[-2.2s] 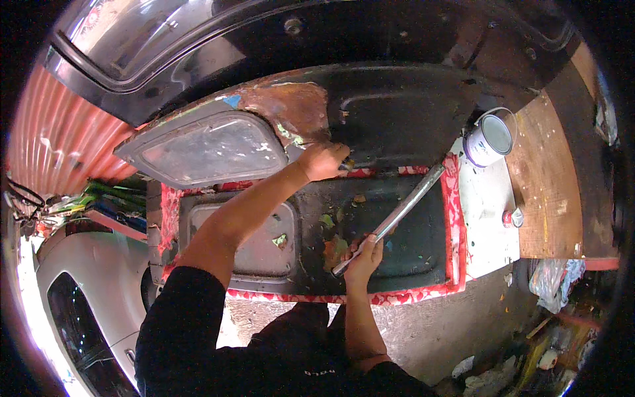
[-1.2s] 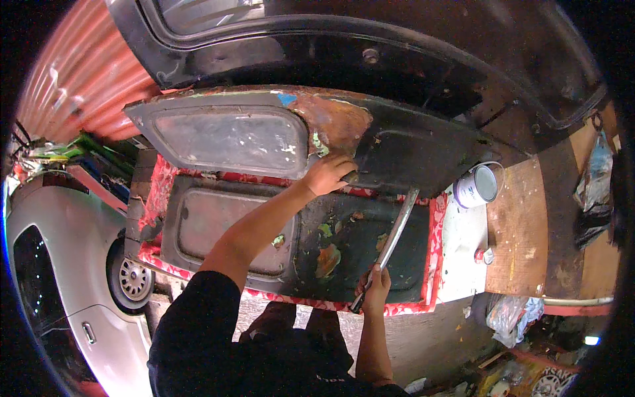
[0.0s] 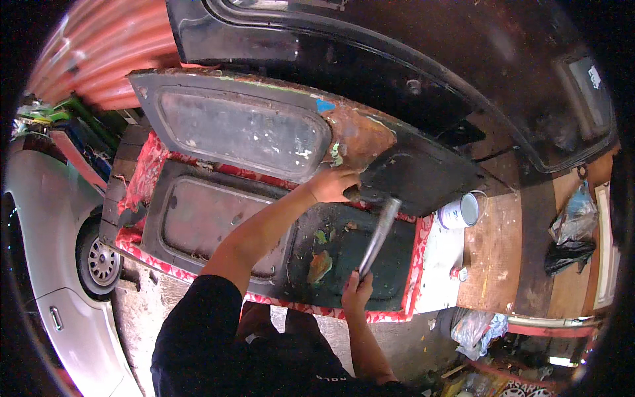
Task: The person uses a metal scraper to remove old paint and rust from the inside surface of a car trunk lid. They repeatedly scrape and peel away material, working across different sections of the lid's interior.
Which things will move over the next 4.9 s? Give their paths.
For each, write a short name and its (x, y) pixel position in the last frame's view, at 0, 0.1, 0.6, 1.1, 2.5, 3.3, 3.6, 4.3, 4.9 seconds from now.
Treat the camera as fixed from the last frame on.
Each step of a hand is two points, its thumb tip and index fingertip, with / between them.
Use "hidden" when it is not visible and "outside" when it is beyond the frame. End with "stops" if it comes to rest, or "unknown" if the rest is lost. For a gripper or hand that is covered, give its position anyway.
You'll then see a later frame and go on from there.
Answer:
shiny metal pipe: (373, 250) (367, 256) (361, 249) (367, 252) (358, 248) (386, 252) (379, 251) (373, 246) (381, 247)
right hand: (351, 268)/(355, 272) (350, 271)/(356, 273) (343, 268)/(349, 272) (347, 273)/(348, 275) (348, 272)/(350, 277) (368, 271)/(368, 277) (364, 272)/(362, 277) (355, 266)/(355, 273) (362, 263)/(360, 268)

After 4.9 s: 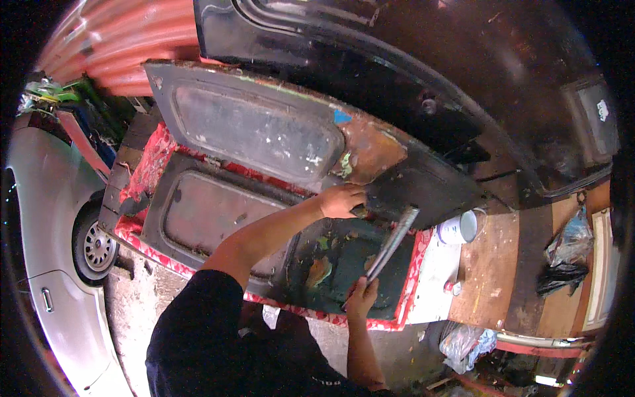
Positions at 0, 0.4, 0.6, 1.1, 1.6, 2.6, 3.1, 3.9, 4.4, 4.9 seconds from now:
shiny metal pipe: (381, 260) (366, 274) (361, 278) (359, 287) (352, 290) (352, 299) (339, 302) (333, 262) (342, 256) (342, 256)
black and yellow screwdriver: (356, 208) (331, 223) (319, 234) (300, 245) (282, 258) (303, 227) (294, 203) (297, 192) (294, 195) (301, 191)
left hand: (356, 212)/(364, 199) (338, 229)/(337, 217) (330, 240)/(323, 228) (309, 251)/(302, 239) (295, 264)/(286, 250) (306, 233)/(309, 219) (299, 208)/(296, 196) (302, 200)/(299, 183) (299, 204)/(296, 188) (305, 199)/(303, 181)
right hand: (361, 274)/(359, 279) (354, 293)/(353, 300) (351, 295)/(351, 302) (360, 302)/(361, 308) (357, 305)/(359, 302) (350, 313)/(349, 321) (336, 316)/(334, 324) (330, 290)/(336, 288) (334, 282)/(341, 280) (334, 281)/(340, 280)

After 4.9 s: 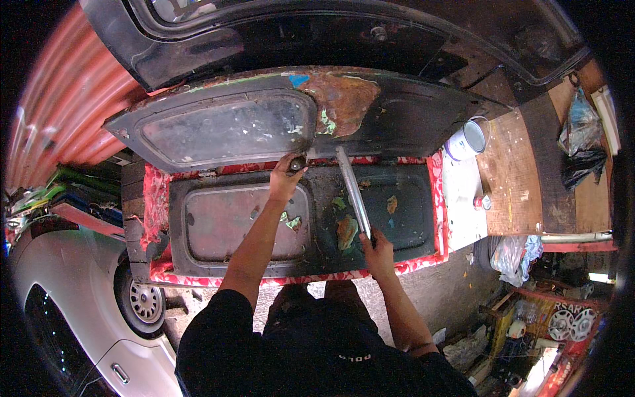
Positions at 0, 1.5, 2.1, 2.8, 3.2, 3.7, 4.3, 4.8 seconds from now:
shiny metal pipe: (360, 208) (387, 220) (384, 213) (387, 213) (391, 217) stops
black and yellow screwdriver: (298, 164) (329, 225) (339, 226) (338, 233) stops
large rusty paint flake: (346, 231) (346, 231) (346, 231) (346, 231) (346, 231) (346, 231) (347, 230) (356, 209)
left hand: (305, 169)/(295, 154) (326, 227)/(324, 210) (330, 230)/(326, 210) (330, 232)/(315, 218) (297, 243)/(301, 241) (289, 252)/(288, 240) (294, 244)/(296, 238) (268, 255)/(268, 248)
right hand: (361, 236)/(367, 232) (393, 239)/(397, 233) (398, 228)/(401, 215) (405, 225)/(406, 219) (397, 212)/(386, 216) (366, 220)/(363, 213) (349, 220)/(354, 211) (356, 205)/(362, 197)

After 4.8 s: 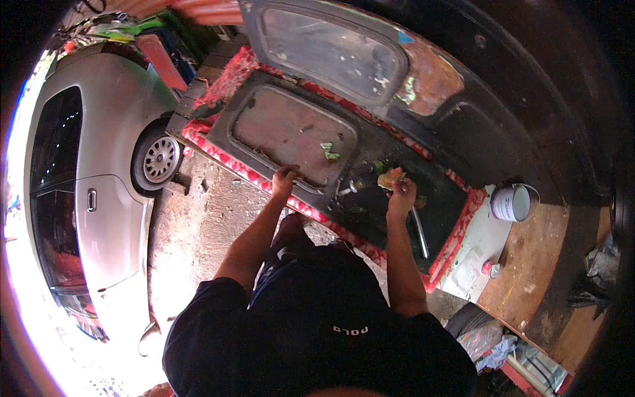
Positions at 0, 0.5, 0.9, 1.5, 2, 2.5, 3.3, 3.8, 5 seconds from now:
large rusty paint flake: (391, 179) (302, 142) (219, 91) stops
pale green patterned paint flake: (330, 155) (330, 155) (330, 155) (335, 158) (331, 156) (337, 169) (252, 91) hidden hidden
left hand: (294, 172)/(297, 167) (254, 148)/(256, 143) (222, 136)/(224, 132) (286, 143)/(289, 135) (309, 149)/(316, 136) (304, 146)/(307, 140) (211, 114)/(208, 111) (228, 132)/(229, 129) (289, 142)/(291, 135)
right hand: (392, 181)/(401, 179) (315, 145)/(319, 143) (276, 110)/(279, 111) (341, 170)/(351, 160) (334, 170)/(332, 155) (334, 173)/(340, 169) (270, 103)/(283, 101) (259, 113)/(264, 103) (367, 175)/(387, 166)

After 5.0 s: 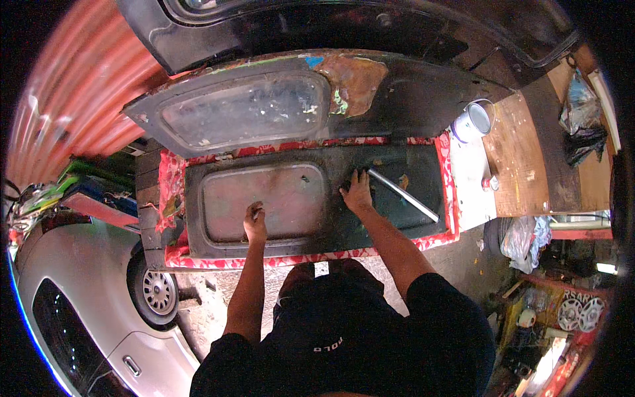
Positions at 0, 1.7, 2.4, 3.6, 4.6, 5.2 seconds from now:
black and yellow screwdriver: (345, 196) (345, 196) (345, 196) (345, 196) (390, 198) (375, 197)
small brown paint flake: (404, 182) (404, 182) (404, 182) (412, 171) hidden hidden
left hand: (261, 211)/(258, 203) (262, 218)/(261, 210) (299, 200)/(298, 194) (346, 184)/(343, 188) (367, 206)/(352, 193) (346, 201)/(332, 190)
right hand: (343, 191)/(354, 171) (349, 193)/(351, 184) (373, 184)/(375, 184) (406, 176)/(404, 164) (404, 188)/(407, 179) (400, 202)/(402, 192)

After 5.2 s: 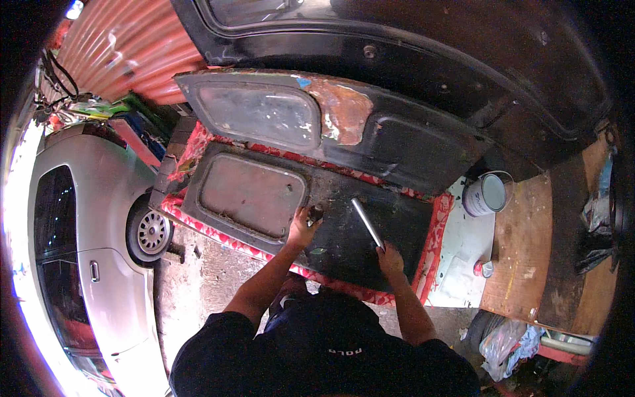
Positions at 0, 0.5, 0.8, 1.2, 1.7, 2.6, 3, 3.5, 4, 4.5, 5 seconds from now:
shiny metal pipe: (377, 238) (373, 244) (367, 245) (355, 246) (378, 237) (385, 230) (378, 219) (356, 213) (367, 224) (363, 217) (367, 213)
black and yellow screwdriver: (314, 215) (307, 217) (321, 222) (319, 191) (346, 173) (349, 169) (350, 168) (355, 165) (359, 161) (359, 159) (359, 165)
left hand: (321, 223)/(312, 208) (315, 221)/(308, 209) (323, 225)/(319, 214) (322, 193)/(318, 183) (343, 180)/(353, 171) (346, 172)/(353, 158) (350, 171)/(354, 158) (353, 167)/(357, 155) (356, 166)/(361, 151) (358, 164)/(362, 149) (357, 168)/(362, 157)
right hand: (377, 249)/(385, 241) (374, 260)/(384, 254) (369, 259)/(381, 254) (358, 269)/(365, 269) (374, 265)/(381, 263) (380, 259)/(388, 258) (372, 247)/(382, 252) (353, 235)/(366, 242) (361, 240)/(369, 246) (360, 237)/(367, 244) (368, 241)/(369, 247)

